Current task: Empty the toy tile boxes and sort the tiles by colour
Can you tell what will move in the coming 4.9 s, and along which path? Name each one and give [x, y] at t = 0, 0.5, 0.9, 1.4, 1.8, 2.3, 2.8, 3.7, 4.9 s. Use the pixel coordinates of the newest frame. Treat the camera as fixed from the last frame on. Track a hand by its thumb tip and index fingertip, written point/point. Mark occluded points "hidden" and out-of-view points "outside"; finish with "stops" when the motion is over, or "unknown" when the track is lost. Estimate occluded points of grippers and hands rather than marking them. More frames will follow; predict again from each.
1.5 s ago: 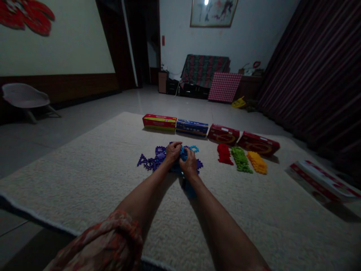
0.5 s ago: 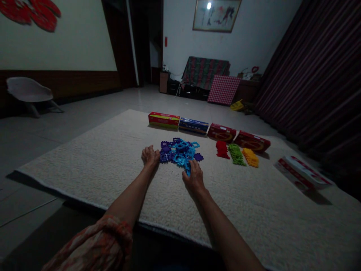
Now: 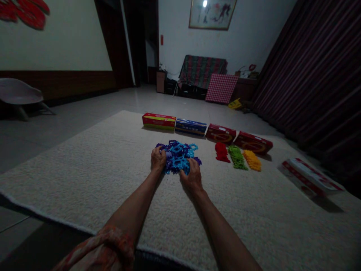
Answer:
light blue hollow square tile: [193, 147] [193, 147] [193, 147] [193, 147] [193, 147] [193, 147] [193, 147] [192, 147] [201, 156]
left hand: [162, 150]/[163, 147] [173, 144]/[179, 140] [179, 142]/[185, 139] [200, 168]/[200, 161] [194, 163]/[193, 160] [197, 166]/[196, 162] [198, 152]/[199, 152] [189, 145]/[190, 146] [192, 149]/[192, 152]
right hand: [183, 169]/[186, 159] [185, 156]/[186, 149] [189, 150]/[187, 145] [207, 162]/[203, 156] [203, 164]/[197, 160] [209, 160]/[204, 157] [210, 157]/[205, 152] [196, 147]/[195, 149] [205, 156]/[202, 157]

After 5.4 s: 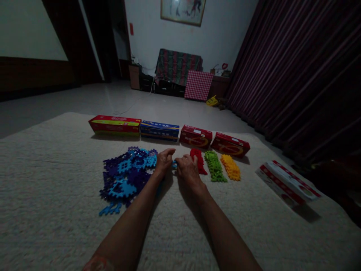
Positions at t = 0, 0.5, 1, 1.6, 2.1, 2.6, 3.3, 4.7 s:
light blue hollow square tile: [175, 165] [175, 163] [172, 163] [177, 154] [176, 153] [176, 153] [176, 153] hidden
light blue solid square tile: [157, 189] [157, 189] [157, 189] [157, 189] [157, 189] [155, 187] [169, 168] [176, 154]
left hand: [168, 156]/[175, 151] [167, 156]/[173, 150] [161, 151]/[167, 145] [158, 149]/[164, 143] stops
right hand: [179, 164]/[174, 164] [181, 162]/[177, 157] [175, 168]/[173, 163] [179, 157]/[176, 152] [171, 162]/[166, 158] [157, 191]/[155, 178] [172, 169]/[170, 172] [179, 157]/[175, 152]

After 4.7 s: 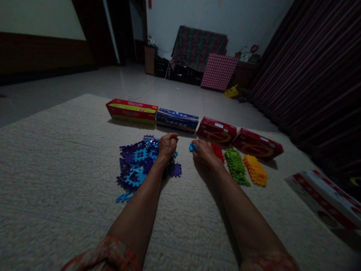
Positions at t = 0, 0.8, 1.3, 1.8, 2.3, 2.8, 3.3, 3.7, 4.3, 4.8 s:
pile of blue and purple tiles: [142, 163] [142, 163] [142, 163] [152, 167] stops
light blue solid square tile: hidden [170, 157] [170, 157] [170, 157] [170, 157] [173, 160] [176, 159] [184, 160] [194, 146] [193, 148]
left hand: [173, 140]/[179, 136] [145, 134]/[150, 130] [143, 137]/[146, 136] [151, 138]/[154, 136] [155, 139]/[158, 136] [168, 156]/[174, 148] [167, 157]/[173, 149] [168, 157]/[172, 151] [167, 157]/[172, 150] [160, 141]/[167, 139]
right hand: [195, 152]/[191, 146] [176, 161]/[175, 151] [174, 163]/[173, 152] [176, 160]/[176, 151] [176, 160]/[177, 150] [173, 163]/[171, 152] [175, 162]/[173, 151] [186, 164]/[182, 153] [197, 152]/[193, 142] [192, 150]/[188, 142]

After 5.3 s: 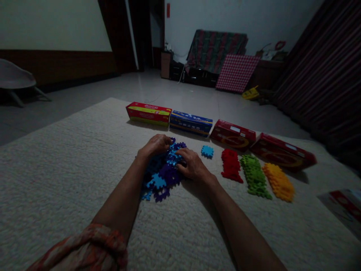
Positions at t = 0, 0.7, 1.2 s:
light blue cut-out tile: [177, 157] [182, 148] [185, 147]
left hand: [167, 146]/[172, 146] [170, 148]/[179, 145] [182, 147]/[184, 148]
right hand: [179, 164]/[174, 155] [185, 150]/[183, 146] [184, 156]/[183, 143]

